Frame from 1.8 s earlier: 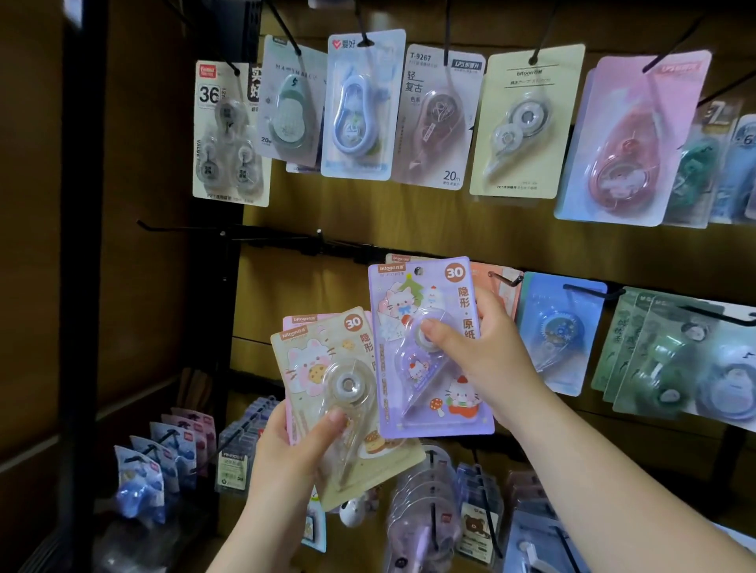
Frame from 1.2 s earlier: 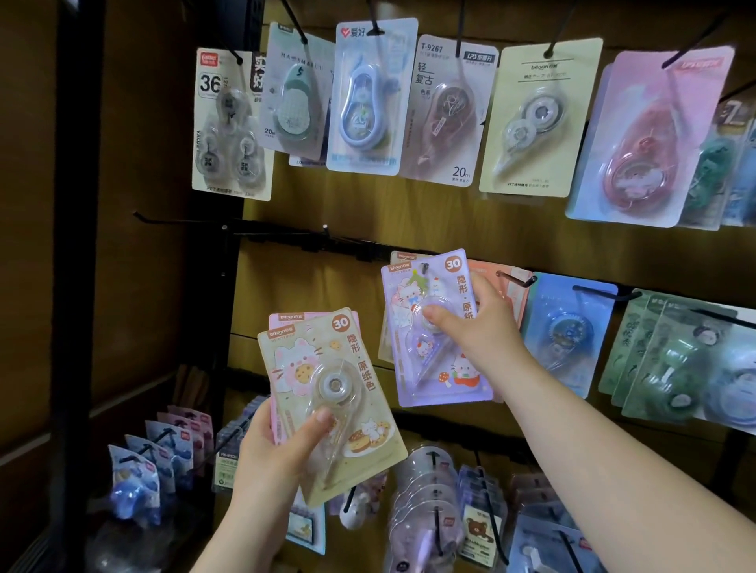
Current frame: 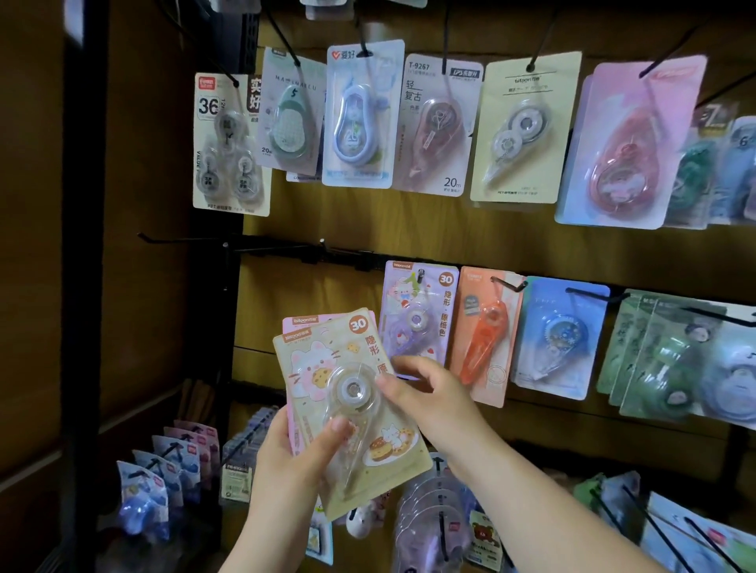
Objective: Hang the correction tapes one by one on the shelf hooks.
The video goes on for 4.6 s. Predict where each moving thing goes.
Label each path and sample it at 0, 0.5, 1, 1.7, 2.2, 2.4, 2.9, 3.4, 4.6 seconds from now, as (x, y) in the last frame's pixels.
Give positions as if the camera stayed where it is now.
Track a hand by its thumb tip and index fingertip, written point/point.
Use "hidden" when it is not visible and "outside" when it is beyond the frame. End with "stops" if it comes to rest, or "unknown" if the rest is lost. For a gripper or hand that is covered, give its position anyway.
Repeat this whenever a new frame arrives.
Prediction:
beige cartoon correction tape pack: (350, 409) (386, 401) (432, 349) (436, 356) (437, 354) (438, 344) (427, 324) (422, 303) (422, 303)
pink cartoon correction tape pack: (302, 324) (311, 375) (336, 403) (337, 406) (329, 407) (328, 406) (322, 402) (366, 394) (418, 350)
left hand: (356, 425)/(340, 392) (356, 403)/(345, 391) (326, 410)/(330, 403) (327, 412)/(328, 403) (321, 413)/(323, 403) (319, 414)/(321, 403) (313, 414)/(312, 399) (357, 412)/(360, 390) (408, 401)/(378, 346)
right hand: (372, 372)/(378, 353) (389, 368)/(403, 357) (435, 316)/(447, 298) (444, 320)/(459, 305) (444, 320)/(446, 310) (442, 313)/(450, 305) (430, 302)/(441, 297) (404, 326)/(397, 329) (454, 298)/(452, 299)

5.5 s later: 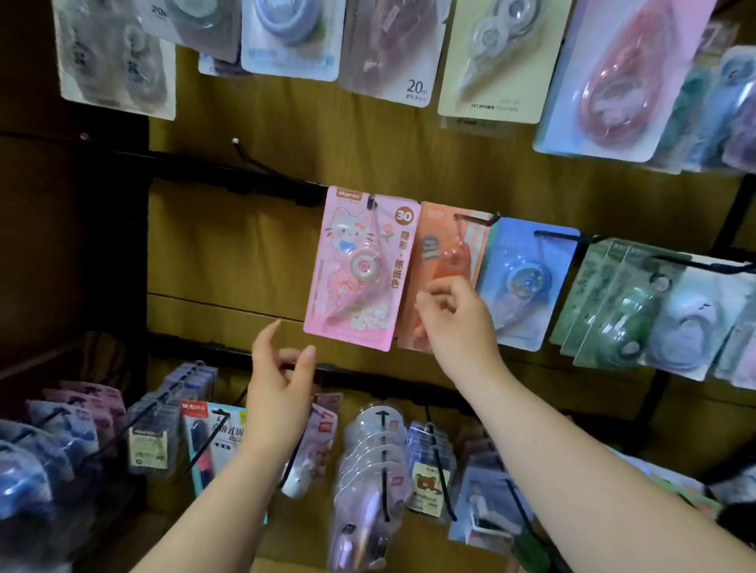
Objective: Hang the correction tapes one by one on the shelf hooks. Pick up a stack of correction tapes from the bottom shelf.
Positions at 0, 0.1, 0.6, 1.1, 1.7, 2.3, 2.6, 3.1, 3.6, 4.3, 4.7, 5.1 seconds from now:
slim purple correction tape pack: hidden hidden outside outside outside outside outside outside outside outside (267, 500) (272, 330)
slim purple correction tape pack: hidden hidden outside outside outside outside outside outside outside outside outside (205, 400)
slim purple correction tape pack: hidden hidden outside outside outside outside outside outside outside outside outside (264, 433)
left hand: (310, 343)/(291, 311) (304, 371)/(319, 370) outside outside outside outside outside outside outside outside (270, 548)/(268, 454) (203, 433)/(203, 399)
right hand: (418, 285)/(416, 288) (433, 330)/(434, 333) outside outside outside outside outside outside outside outside/(377, 505) (291, 418)/(301, 436) (302, 285)/(304, 284)

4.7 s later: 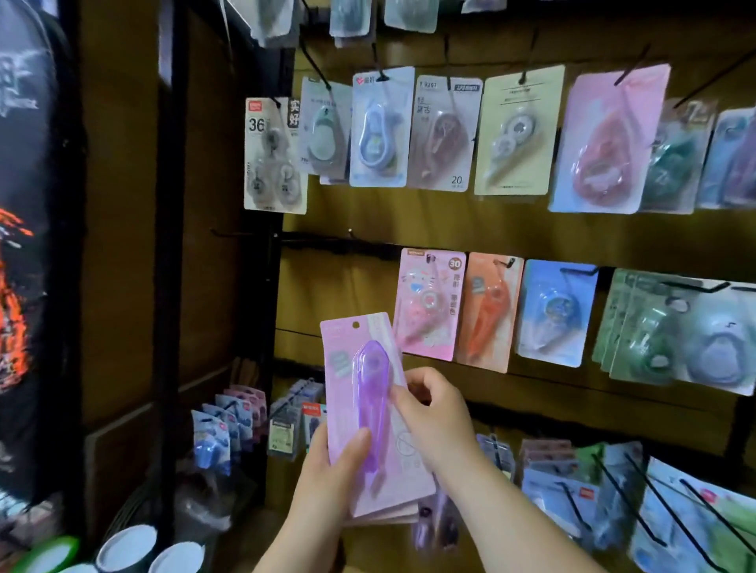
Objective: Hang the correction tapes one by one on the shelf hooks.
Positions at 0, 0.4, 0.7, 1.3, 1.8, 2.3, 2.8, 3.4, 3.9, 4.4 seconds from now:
slim purple correction tape pack: (374, 413) (373, 331) (370, 285) (374, 287) (366, 289) (361, 275) stops
slim purple correction tape pack: (390, 514) (323, 384) (312, 372) (304, 371) (293, 368) (286, 360) (321, 347) (376, 298) (368, 295) (363, 293)
slim purple correction tape pack: (396, 521) (362, 409) (344, 349) (338, 349) (330, 350) (323, 341) (355, 305) (314, 354) (292, 361) (283, 365)
left hand: (378, 433)/(370, 406) (334, 394)/(333, 376) (318, 376)/(308, 363) (308, 380)/(301, 362) (306, 373)/(291, 359) (290, 377)/(287, 354) (332, 369)/(321, 337) (324, 357)/(298, 334) (285, 368)/(272, 343) (286, 362)/(265, 346)
right hand: (384, 380)/(390, 386) (387, 308)/(388, 307) (386, 262)/(387, 264) (389, 262)/(388, 260) (387, 279)/(390, 277) (371, 286)/(390, 267) (337, 316)/(344, 324) (386, 257)/(388, 265) (385, 266)/(383, 275) (384, 274)/(381, 280)

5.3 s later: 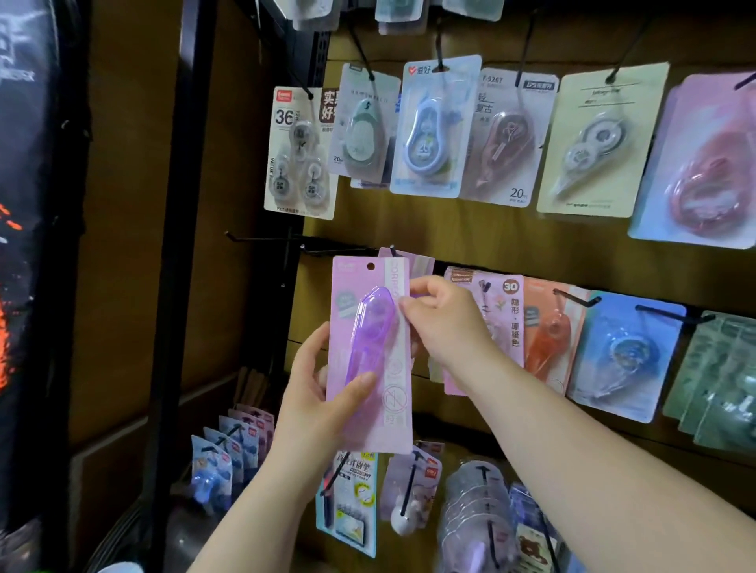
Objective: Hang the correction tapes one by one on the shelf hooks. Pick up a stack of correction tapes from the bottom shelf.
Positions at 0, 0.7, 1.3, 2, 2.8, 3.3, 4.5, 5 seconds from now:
slim purple correction tape pack: (370, 353) (394, 329) (396, 327) (388, 318) stops
left hand: (377, 375)/(346, 323) (395, 366)/(365, 310) (393, 367)/(371, 317) (354, 362)/(333, 333) outside outside outside outside
right hand: (397, 296)/(394, 297) (420, 272)/(405, 264) (422, 282)/(412, 278) (397, 306)/(407, 307) outside outside outside outside

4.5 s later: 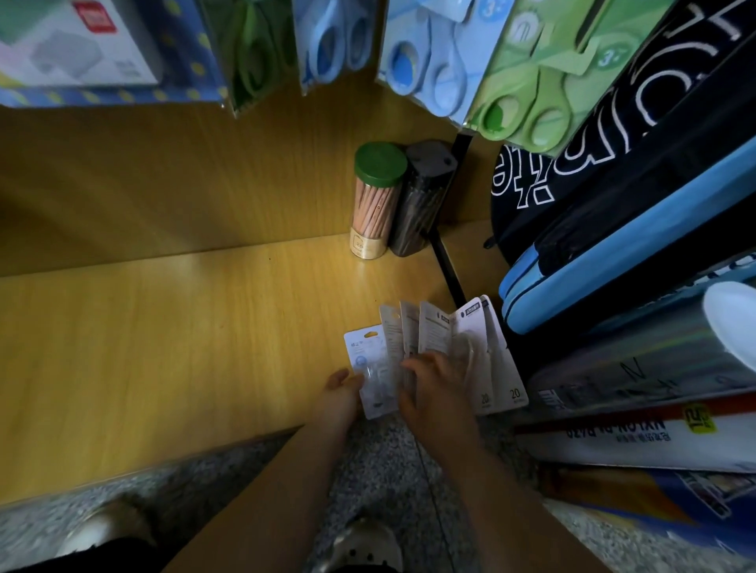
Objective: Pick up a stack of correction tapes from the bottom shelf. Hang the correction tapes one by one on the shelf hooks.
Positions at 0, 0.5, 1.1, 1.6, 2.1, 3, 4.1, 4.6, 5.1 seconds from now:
small pale blue correction tape pack: (373, 370) (363, 364) (334, 358) (292, 367) (305, 365) (257, 354) hidden hidden hidden
small pale blue correction tape pack: (392, 343) (387, 337) (354, 337) (317, 344) (368, 354) hidden hidden hidden hidden
pink correction tape on white card: (410, 334) (406, 341) (375, 345) (340, 348) (394, 335) hidden hidden hidden hidden
blue correction tape on white card: (435, 337) (428, 343) (399, 344) (364, 345) (410, 327) hidden hidden hidden hidden
left hand: (368, 370)/(358, 372) (373, 347)/(367, 366) (347, 350)/(323, 337) (297, 351)/(305, 335) (339, 377)/(353, 351) (249, 356)/(283, 342) unknown
right hand: (398, 383)/(400, 358) (370, 377)/(414, 341) (355, 376)/(394, 330) (313, 356)/(356, 328) (357, 349)/(390, 332) (262, 327)/(265, 310) unknown

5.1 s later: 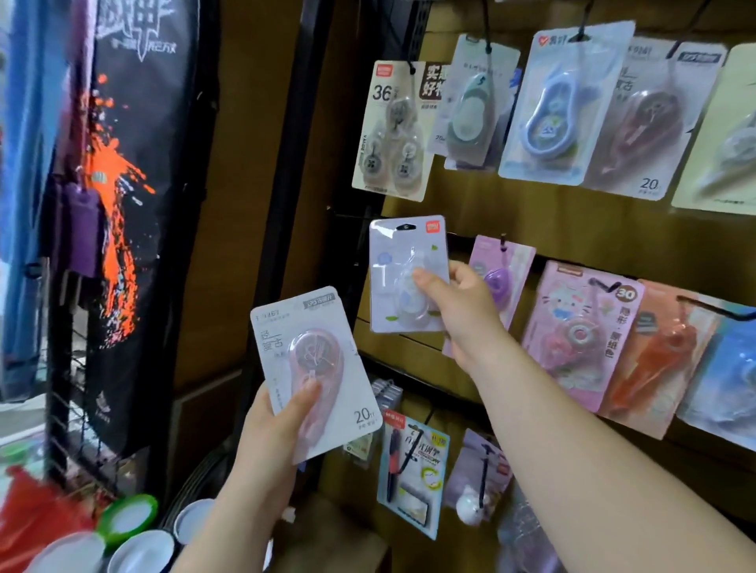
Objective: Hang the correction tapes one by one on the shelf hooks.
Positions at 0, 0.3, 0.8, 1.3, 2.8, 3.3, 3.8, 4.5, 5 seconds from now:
small pale blue correction tape pack: (409, 274) (403, 277) (417, 270) (421, 256) stops
pink correction tape on white card: (315, 372) (303, 370) (303, 368) (297, 363) (340, 259) (349, 261) (366, 260) (354, 254) (354, 254)
blue correction tape on white card: hidden hidden hidden hidden (229, 378) (231, 378) (231, 361) (267, 352) (317, 283)
left hand: (322, 380)/(324, 364) (311, 372)/(306, 356) (305, 377)/(305, 356) (314, 372)/(297, 354) (216, 377)/(226, 361) (217, 376)/(230, 361) (219, 357)/(233, 347) (257, 350)/(267, 339) (311, 294)/(301, 273)
right hand: (413, 267)/(418, 259) (409, 270)/(417, 265) (421, 268)/(432, 264) (416, 278)/(441, 269) (367, 248)/(364, 250) (373, 248)/(371, 251) (390, 256)/(395, 258) (381, 283)/(398, 279) (346, 249)/(338, 256)

